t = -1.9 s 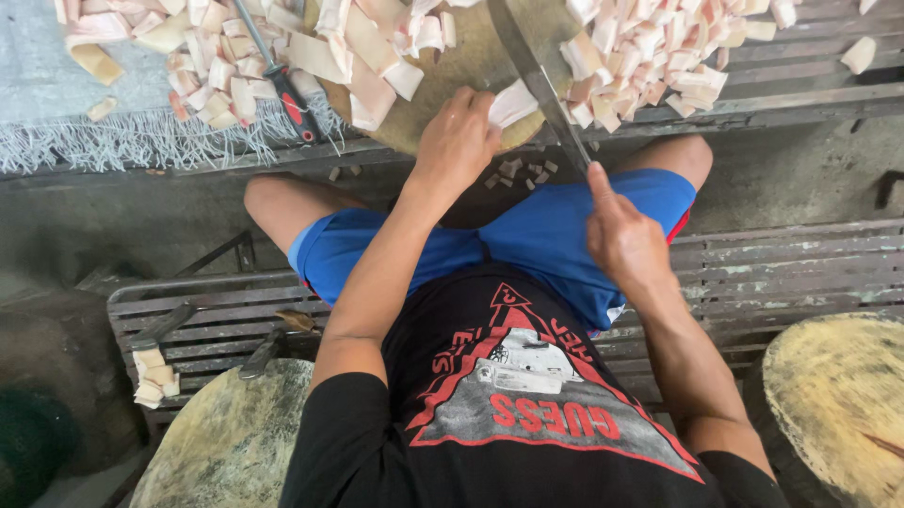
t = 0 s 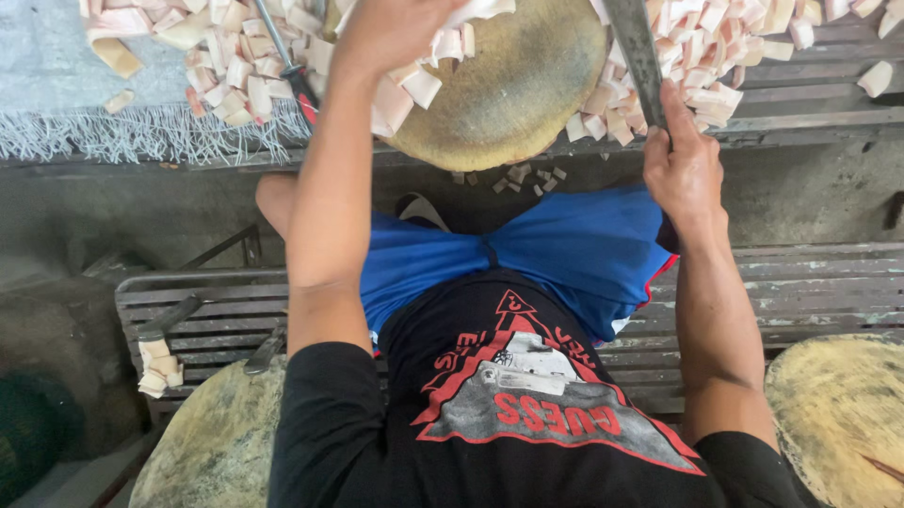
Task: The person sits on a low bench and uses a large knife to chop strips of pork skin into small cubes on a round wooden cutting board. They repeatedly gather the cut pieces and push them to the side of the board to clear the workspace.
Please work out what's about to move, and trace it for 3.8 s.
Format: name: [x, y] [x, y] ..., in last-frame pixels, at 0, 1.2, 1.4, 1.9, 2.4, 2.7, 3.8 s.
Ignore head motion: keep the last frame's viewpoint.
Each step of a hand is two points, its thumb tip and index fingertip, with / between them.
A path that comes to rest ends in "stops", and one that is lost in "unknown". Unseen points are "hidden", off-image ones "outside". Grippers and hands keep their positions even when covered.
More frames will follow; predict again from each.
large steel knife: [640, 59] [558, 129] [568, 126] [569, 129] [570, 108] [632, 107] [624, 117]
long curled pork skin strip: hidden [440, 94] [456, 99] [473, 86] [471, 95] [516, 73] [510, 113]
left hand: outside/[445, 1] [418, 99]/[421, 76] [435, 97]/[444, 65] [465, 128]/[472, 130] [451, 117]/[463, 102] [488, 105]/[508, 74] [489, 112]/[492, 102]
right hand: [661, 131]/[670, 86] [599, 238]/[605, 192] [605, 236]/[615, 193] [607, 240]/[616, 196] [610, 222]/[615, 177] [641, 222]/[659, 179] [638, 230]/[657, 205]

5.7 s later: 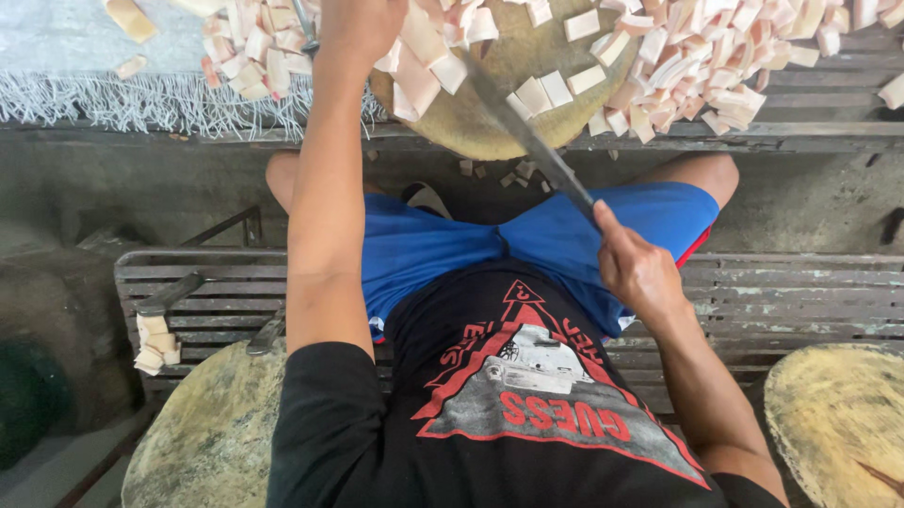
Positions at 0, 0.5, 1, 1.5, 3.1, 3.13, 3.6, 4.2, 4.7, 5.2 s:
large steel knife: [538, 151] [632, 63] [676, 71] [685, 94] [563, 120] [574, 115] [596, 106] [639, 69] [692, 91] [592, 108]
pink-streaked pork skin strip: hidden hidden hidden [552, 104] [535, 115] [535, 115] hidden hidden hidden hidden
wide pale pork skin strip: hidden hidden hidden hidden hidden hidden hidden [567, 33] [559, 103] [557, 102]
right hand: [608, 245]/[603, 204] [655, 168]/[669, 122] [674, 171]/[701, 125] [679, 208]/[711, 168] [615, 237]/[618, 192] [620, 234]/[626, 190] [639, 216]/[646, 176] [661, 164]/[673, 118] [669, 205]/[707, 175] [626, 226]/[633, 179]

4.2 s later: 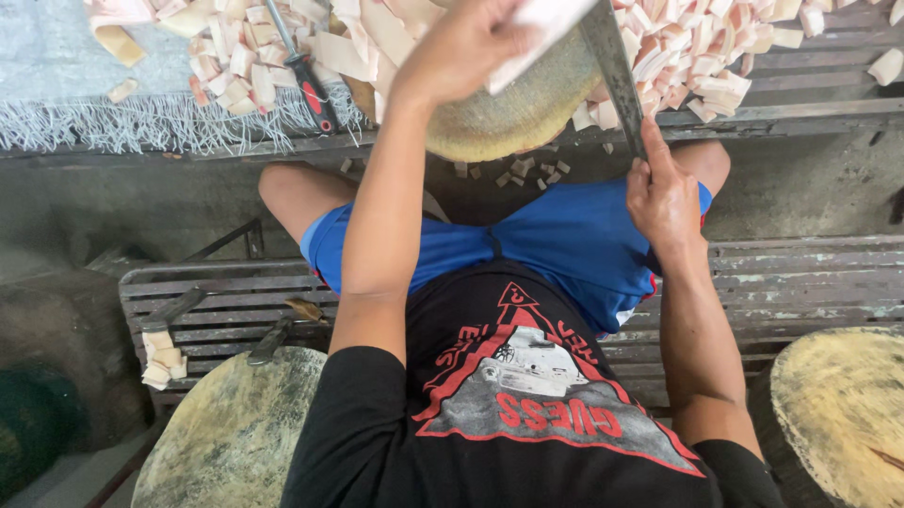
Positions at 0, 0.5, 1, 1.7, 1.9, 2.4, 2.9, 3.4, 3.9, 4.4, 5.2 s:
large steel knife: [613, 68] [662, 88] [568, 109] [609, 110] [545, 118] [559, 111] [601, 68] [616, 74] [570, 92] [566, 96] [532, 113]
wide pale pork skin strip: [537, 37] [536, 105] [533, 105] [526, 109] [515, 113] hidden hidden hidden hidden hidden hidden
pinkish-white pork skin strip: hidden hidden hidden hidden hidden hidden hidden [524, 103] [524, 105] [517, 109] [508, 115]
left hand: [527, 39]/[520, 30] [506, 110]/[503, 95] [506, 105]/[509, 93] [516, 107]/[506, 98] [490, 101]/[481, 91] [402, 54]/[423, 19] [433, 32]/[423, 12] [472, 116]/[502, 102] [477, 123]/[489, 109] [479, 128]/[495, 116] [484, 122]/[498, 114]
right hand: [641, 162]/[650, 115] [649, 203]/[682, 172] [609, 225]/[612, 179] [626, 225]/[649, 189] [603, 231]/[602, 189] [610, 217]/[613, 173] [631, 173]/[640, 126] [642, 173]/[655, 125] [614, 208]/[621, 163] [615, 216]/[618, 169] [597, 226]/[595, 185]

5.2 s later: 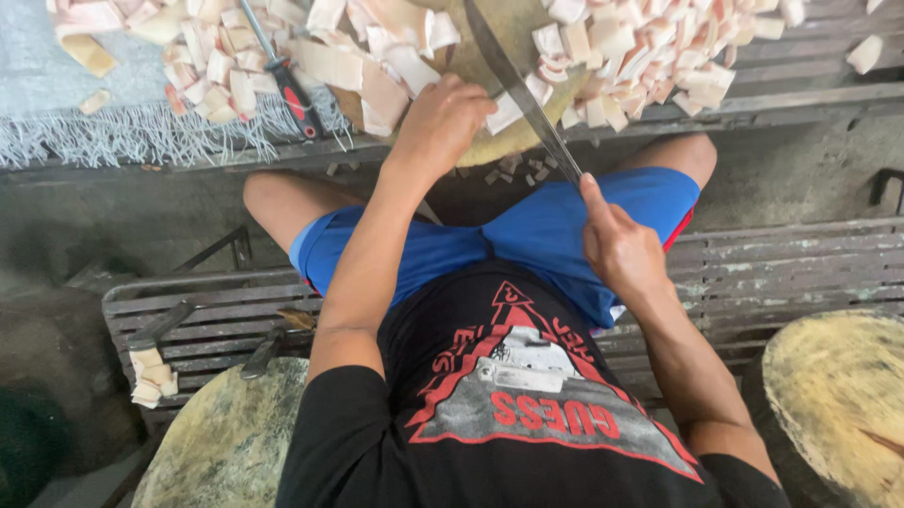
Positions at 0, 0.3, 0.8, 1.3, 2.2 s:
large steel knife: [530, 107] [517, 112] [525, 103] [586, 55] [602, 74]
left hand: [481, 118]/[495, 109] [441, 92]/[456, 71] [383, 5]/outside outside [485, 127]/[493, 86]
right hand: [598, 219]/[595, 178] [596, 223]/[597, 182] [600, 209]/[598, 168] [624, 159]/[631, 112] [630, 194]/[640, 155]

